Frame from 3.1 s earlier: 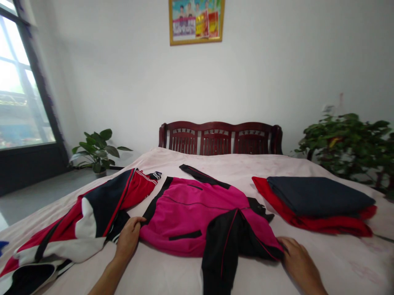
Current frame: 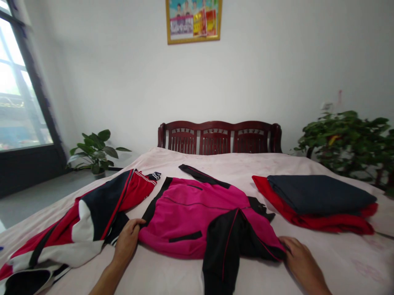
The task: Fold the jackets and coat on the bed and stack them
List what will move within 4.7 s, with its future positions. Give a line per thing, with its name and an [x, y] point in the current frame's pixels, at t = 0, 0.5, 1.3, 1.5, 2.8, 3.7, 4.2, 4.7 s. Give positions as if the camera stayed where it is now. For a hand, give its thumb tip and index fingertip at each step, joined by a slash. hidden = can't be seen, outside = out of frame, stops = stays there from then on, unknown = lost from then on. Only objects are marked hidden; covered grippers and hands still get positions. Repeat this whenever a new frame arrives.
pink and black jacket: [203, 216] [202, 217] [203, 217] [203, 216] [206, 218] [208, 226] [207, 227] [206, 220]
left hand: [138, 224]/[144, 222] [138, 224]/[144, 222] [142, 248]/[152, 245] [144, 250]/[155, 245] [142, 245]/[150, 247] [176, 226]/[176, 213] [151, 232]/[157, 223] [143, 236]/[146, 235]
right hand: [284, 246]/[274, 239] [281, 248]/[271, 233] [287, 251]/[276, 242] [266, 248]/[248, 222] [279, 247]/[278, 249] [219, 239]/[223, 223] [225, 237]/[220, 236] [226, 241]/[228, 247]

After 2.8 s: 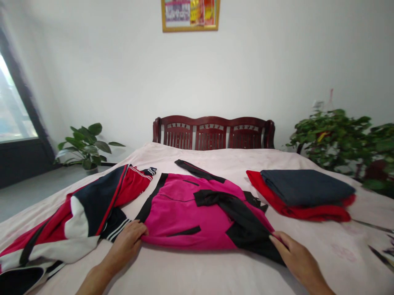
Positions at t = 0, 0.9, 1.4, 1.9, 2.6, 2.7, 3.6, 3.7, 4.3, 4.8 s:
pink and black jacket: [202, 211] [204, 218] [203, 220] [202, 213] [205, 212] stops
left hand: [139, 239]/[147, 240] [173, 220]/[173, 206] [147, 225]/[154, 217] [140, 230]/[143, 229] [169, 225]/[175, 216] [177, 239]/[183, 223] [179, 231]/[182, 225] [184, 220]/[188, 224] [184, 192]/[185, 189] [156, 206]/[157, 197]
right hand: [270, 236]/[268, 237] [215, 230]/[218, 215] [220, 229]/[215, 228] [221, 232]/[223, 237] [220, 226]/[222, 226] [220, 227]/[222, 227] [233, 190]/[229, 184] [227, 194]/[221, 187] [245, 254]/[230, 219] [263, 225]/[258, 223]

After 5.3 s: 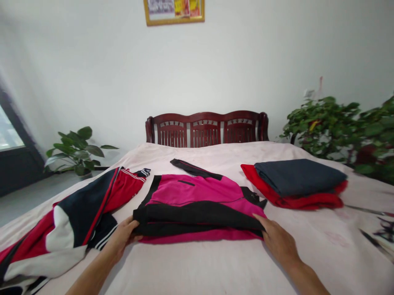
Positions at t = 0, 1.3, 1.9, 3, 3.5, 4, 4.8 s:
left hand: [143, 222]/[142, 215] [140, 219]/[132, 210] [148, 219]/[139, 208] [142, 209]/[142, 199] [171, 226]/[172, 212] [161, 199]/[160, 206] [164, 179]/[168, 175]
right hand: [267, 230]/[253, 214] [249, 225]/[241, 218] [249, 225]/[241, 218] [254, 225]/[241, 217] [221, 227]/[220, 212] [234, 187]/[237, 192] [225, 171]/[226, 174]

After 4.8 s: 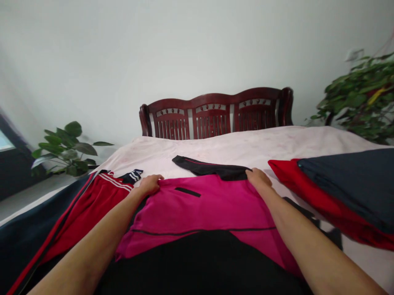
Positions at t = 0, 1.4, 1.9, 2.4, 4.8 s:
pink and black jacket: [206, 234] [218, 243] [218, 246] [217, 253] [209, 254]
left hand: [157, 186]/[163, 180] [214, 188]/[221, 197] unknown
right hand: [244, 172]/[245, 175] [248, 188]/[242, 184] [260, 199]/[251, 199] [264, 229]/[247, 217] [274, 223]/[261, 211]

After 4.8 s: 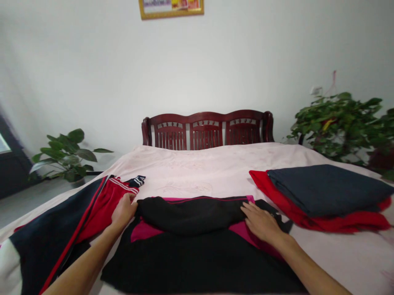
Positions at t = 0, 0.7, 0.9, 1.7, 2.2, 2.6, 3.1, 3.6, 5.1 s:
left hand: [137, 202]/[138, 198] [147, 205]/[145, 199] [160, 203]/[156, 193] [150, 219]/[154, 210] [121, 263]/[126, 246] [119, 262]/[125, 248] [119, 263]/[125, 250] [118, 262]/[124, 250] [119, 258]/[123, 246]
right hand: [249, 216]/[241, 209] [227, 214]/[229, 203] [226, 213]/[228, 203] [246, 212]/[247, 202] [293, 267]/[286, 252] [296, 261]/[290, 257] [296, 258]/[295, 265] stops

